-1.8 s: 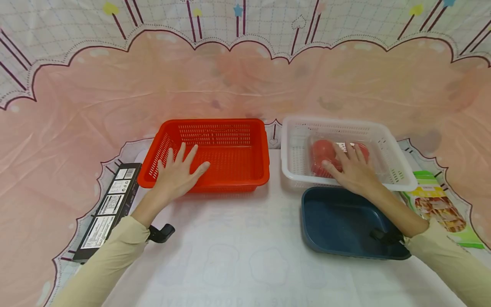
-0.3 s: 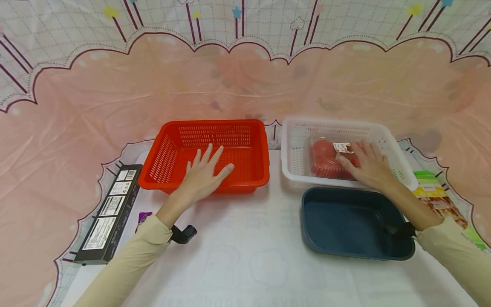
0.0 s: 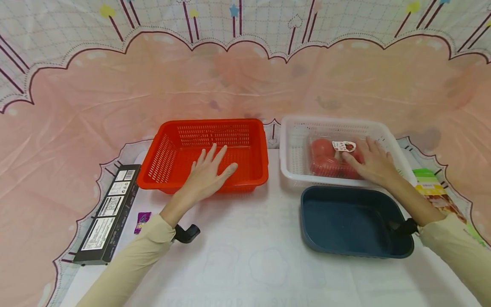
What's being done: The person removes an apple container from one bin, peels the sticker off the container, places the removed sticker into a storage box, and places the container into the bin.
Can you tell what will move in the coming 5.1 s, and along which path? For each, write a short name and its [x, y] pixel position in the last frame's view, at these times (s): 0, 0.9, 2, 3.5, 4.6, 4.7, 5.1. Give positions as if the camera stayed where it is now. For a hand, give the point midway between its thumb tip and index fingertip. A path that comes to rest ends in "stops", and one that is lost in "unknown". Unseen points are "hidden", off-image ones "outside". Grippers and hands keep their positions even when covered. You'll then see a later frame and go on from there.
right hand: [342, 146] [352, 143] [357, 140] [357, 148] stops

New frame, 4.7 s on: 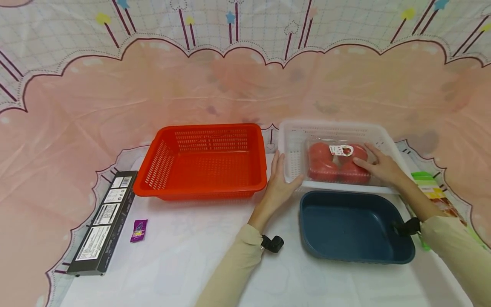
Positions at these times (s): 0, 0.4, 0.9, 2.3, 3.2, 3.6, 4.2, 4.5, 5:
clear plastic container of red apples: [338, 162] [339, 161] [339, 160] [332, 157] [335, 158] [340, 157] [349, 151] [355, 146] [354, 147]
white fruit label sticker: [341, 150] [342, 150] [341, 148] [328, 143] [332, 144] [340, 142] [353, 136] [362, 131] [362, 132]
right hand: [355, 150] [356, 149] [357, 144] [349, 133] [355, 136] [364, 140] [381, 140] [390, 138] [390, 140]

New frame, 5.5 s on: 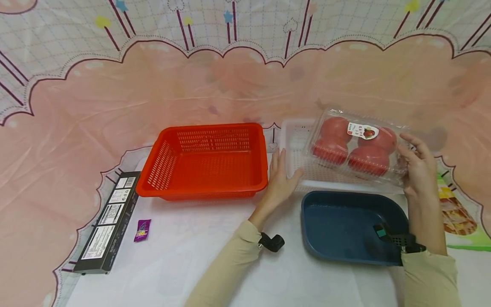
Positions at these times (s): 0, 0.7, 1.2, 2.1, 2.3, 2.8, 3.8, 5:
clear plastic container of red apples: [355, 148] [354, 148] [351, 148] [344, 150] [340, 152] [333, 153] [314, 161] [286, 172]
white fruit label sticker: [363, 131] [360, 132] [357, 132] [350, 134] [346, 134] [339, 136] [317, 143] [288, 155]
left hand: [288, 157] [316, 121] [321, 123] [316, 126] [312, 126] [306, 130] [281, 141] [252, 155]
right hand: [393, 138] [391, 137] [388, 138] [376, 140] [371, 142] [363, 143] [342, 148] [316, 160]

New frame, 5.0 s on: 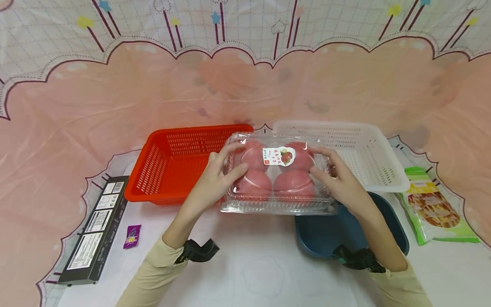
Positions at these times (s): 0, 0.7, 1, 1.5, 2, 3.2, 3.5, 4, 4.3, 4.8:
clear plastic container of red apples: [277, 173] [262, 184] [255, 195] [243, 220] [234, 236] [216, 243] stops
white fruit label sticker: [278, 156] [264, 167] [257, 177] [243, 200] [233, 217] [214, 224] [213, 224] stops
left hand: [242, 157] [228, 168] [220, 180] [208, 204] [201, 218] [188, 228] [187, 228] [184, 224] [181, 222] [182, 217]
right hand: [306, 160] [290, 171] [284, 180] [273, 204] [260, 218] [240, 225] [239, 225] [238, 225] [237, 223] [225, 223]

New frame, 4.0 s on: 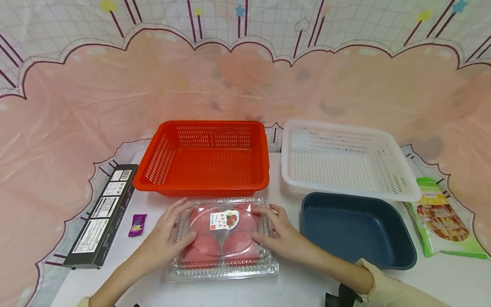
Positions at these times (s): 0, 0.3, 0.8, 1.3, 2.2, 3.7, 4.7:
right hand: [246, 222] [246, 221] [235, 220] [207, 217] stops

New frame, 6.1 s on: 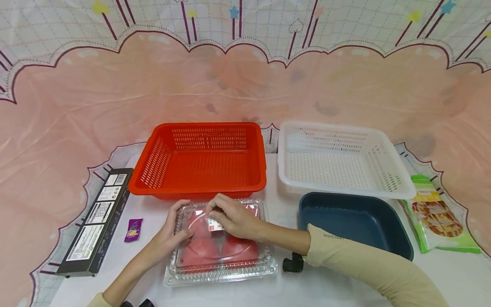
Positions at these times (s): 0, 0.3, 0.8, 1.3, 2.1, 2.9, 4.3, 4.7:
white fruit label sticker: [216, 225] [215, 225] [217, 227] [254, 219] [315, 220] [321, 218] [317, 224] [318, 224]
right hand: [204, 216] [203, 216] [200, 217] [238, 211] [299, 212] [310, 212] [307, 223] [307, 226]

